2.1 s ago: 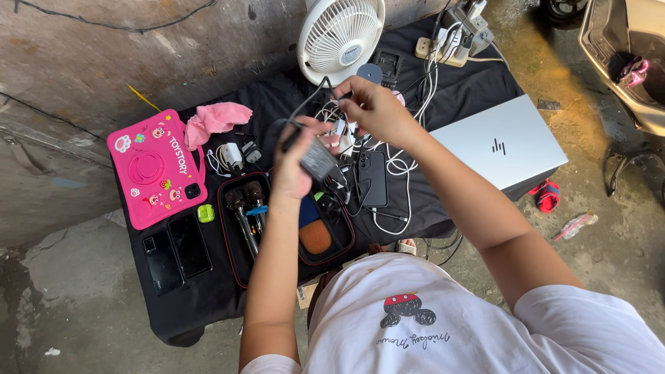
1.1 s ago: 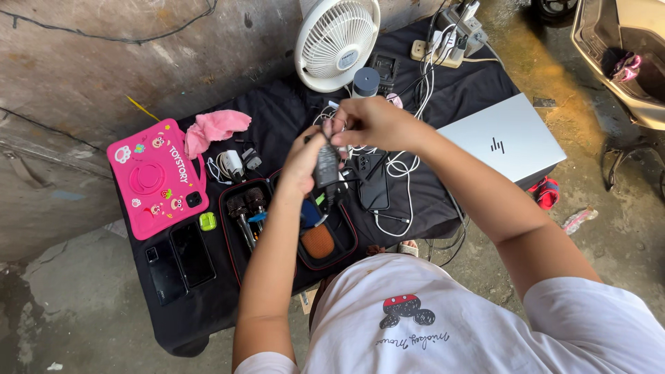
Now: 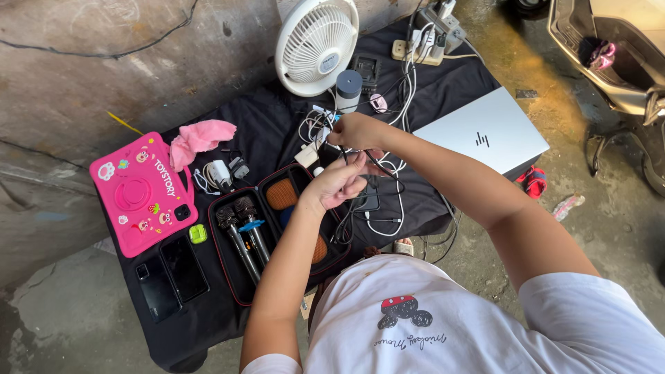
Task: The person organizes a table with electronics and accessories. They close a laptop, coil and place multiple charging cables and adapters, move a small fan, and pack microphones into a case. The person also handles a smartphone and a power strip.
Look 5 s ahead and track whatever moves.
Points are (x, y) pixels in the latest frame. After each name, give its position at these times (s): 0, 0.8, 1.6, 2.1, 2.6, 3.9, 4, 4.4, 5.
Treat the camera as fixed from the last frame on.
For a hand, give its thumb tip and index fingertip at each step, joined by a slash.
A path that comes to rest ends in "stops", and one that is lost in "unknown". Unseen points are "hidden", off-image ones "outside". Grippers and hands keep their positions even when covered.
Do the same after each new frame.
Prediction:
black laptop charger with cable: (341, 166) (335, 191) (333, 175) (324, 172) (326, 171) (333, 171) (337, 173) (337, 164) (339, 175)
left hand: (361, 152)/(381, 154) (326, 148)/(320, 177) (347, 165)/(358, 177) (283, 130)/(303, 131) (290, 132)/(311, 138) (322, 136)/(338, 144) (339, 147)/(353, 143) (350, 158)/(371, 160) (329, 146)/(352, 156)
right hand: (329, 139)/(337, 140) (354, 122)/(345, 123) (329, 146)/(328, 139) (337, 182)/(325, 185) (405, 118)/(397, 128) (380, 127)/(379, 135) (363, 129)/(364, 134) (347, 120)/(353, 126) (338, 141)/(330, 141)

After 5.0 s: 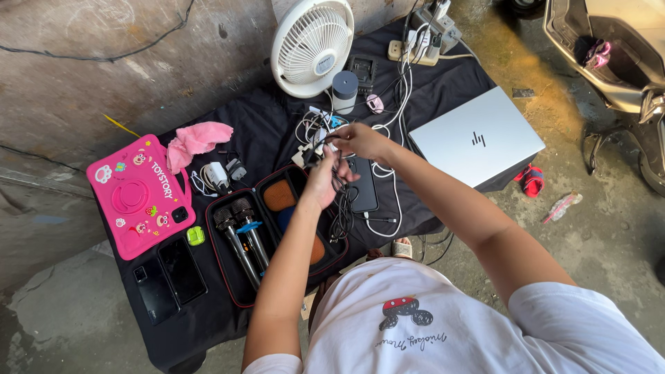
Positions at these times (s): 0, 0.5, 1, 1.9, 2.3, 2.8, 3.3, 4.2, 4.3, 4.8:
black laptop charger with cable: (337, 175) (311, 165) (331, 188) (274, 159) (315, 166) (333, 172) (331, 162) (332, 165) (333, 164) (343, 172)
left hand: (325, 146)/(349, 156) (273, 131)/(285, 142) (330, 149)/(353, 163) (247, 108)/(280, 99) (315, 122)/(340, 132) (336, 143)/(354, 169) (334, 146)/(347, 150) (348, 143)/(365, 159) (349, 146)/(367, 154) (346, 152)/(352, 173)
right hand: (335, 141)/(328, 141) (352, 224)/(351, 220) (351, 154)/(352, 154) (383, 150)/(375, 153) (368, 177)/(362, 173) (351, 154)/(353, 140) (351, 134)/(348, 137) (341, 130)/(347, 125) (342, 133)/(349, 128) (354, 142)/(358, 137)

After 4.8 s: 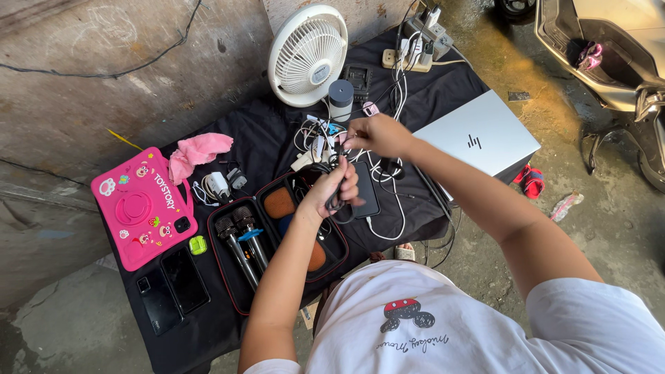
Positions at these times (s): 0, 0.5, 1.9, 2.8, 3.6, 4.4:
black laptop charger with cable: (339, 177) (317, 155) (309, 162) (343, 192) (338, 164) (346, 164)
left hand: (341, 156)/(347, 177) (302, 135)/(319, 137) (290, 126)/(306, 135) (365, 183)/(365, 184) (357, 170)/(350, 172) (359, 179)/(356, 172)
right hand: (348, 147)/(352, 141) (382, 159)/(360, 145) (373, 188)/(366, 194) (355, 177)/(338, 170) (360, 145)/(356, 144) (350, 170)/(350, 170)

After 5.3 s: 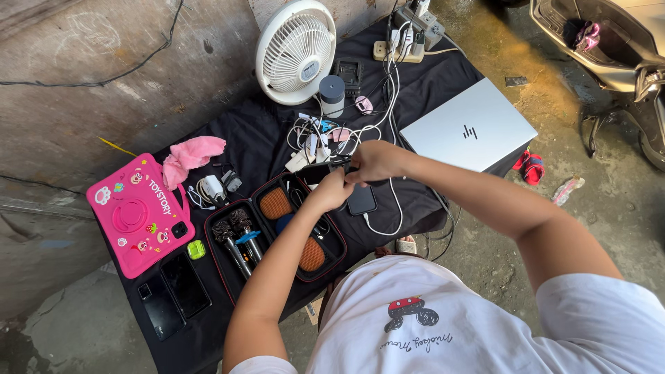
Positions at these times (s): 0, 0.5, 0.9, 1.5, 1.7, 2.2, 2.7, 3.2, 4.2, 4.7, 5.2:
black laptop charger with cable: (341, 171) (339, 186) (336, 187) (336, 185) (336, 187) (341, 194) (314, 181) (313, 169) (315, 179) (299, 153) (323, 157)
left hand: (356, 183)/(352, 178) (364, 206)/(345, 210) (358, 207)/(343, 210) (356, 203)/(341, 203) (353, 204)/(337, 205) (356, 217)/(336, 219) (343, 205)/(327, 203) (327, 167)/(328, 181) (327, 198)/(321, 200) (307, 155)/(298, 154) (326, 171)/(321, 163)
right hand: (346, 182)/(360, 181) (330, 160)/(328, 161) (336, 180)/(334, 182) (348, 158)/(340, 151) (344, 151)/(336, 150) (354, 140)/(346, 144) (310, 165)/(317, 158) (362, 159)/(361, 171) (324, 186)/(327, 193) (334, 192)/(337, 202) (332, 154)/(337, 167)

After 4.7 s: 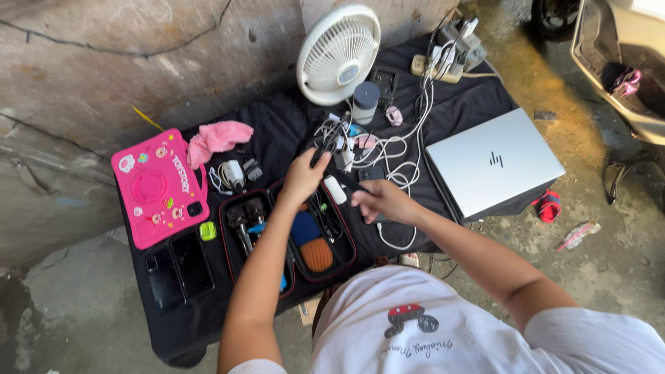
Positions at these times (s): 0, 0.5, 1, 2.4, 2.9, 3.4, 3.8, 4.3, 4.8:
black laptop charger with cable: (324, 151) (349, 158) (353, 172) (336, 162) (358, 173) (352, 179) (334, 169) (352, 187) (342, 188)
left hand: (332, 153)/(322, 151) (348, 172)/(344, 163) (354, 187)/(348, 185) (336, 167)/(339, 159) (350, 188)/(347, 153) (355, 181)/(349, 167) (333, 159)/(340, 165) (359, 188)/(357, 197) (349, 190)/(347, 196)
right hand: (353, 194)/(355, 204) (360, 156)/(362, 170) (334, 159)/(336, 161) (365, 205)/(359, 203) (333, 141)/(340, 146) (352, 167)/(348, 151) (375, 167)/(380, 167) (348, 195)/(346, 184) (334, 189)/(330, 189)

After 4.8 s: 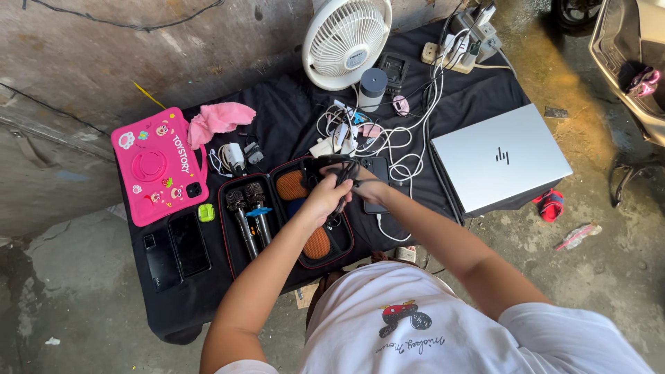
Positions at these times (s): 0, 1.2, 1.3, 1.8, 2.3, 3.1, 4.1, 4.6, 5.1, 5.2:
black laptop charger with cable: (344, 179) (334, 170) (338, 170) (368, 149) (468, 155) (572, 235) (578, 252) (570, 223) (576, 204) (582, 199)
left hand: (351, 181)/(349, 187) (353, 165)/(352, 173) (350, 162)/(353, 167) (369, 149)/(368, 158) (489, 140)/(478, 156) (574, 257)/(554, 253) (568, 262)/(549, 242) (565, 239)/(540, 230) (562, 208)/(550, 208) (563, 202)/(555, 202)
right hand: (336, 180)/(332, 179) (321, 163)/(335, 155) (337, 153)/(346, 154) (423, 142)/(410, 151) (485, 179)/(490, 164) (563, 222)/(561, 220) outside (591, 201)/(592, 191) (607, 220)/(609, 208) (611, 235)/(618, 225)

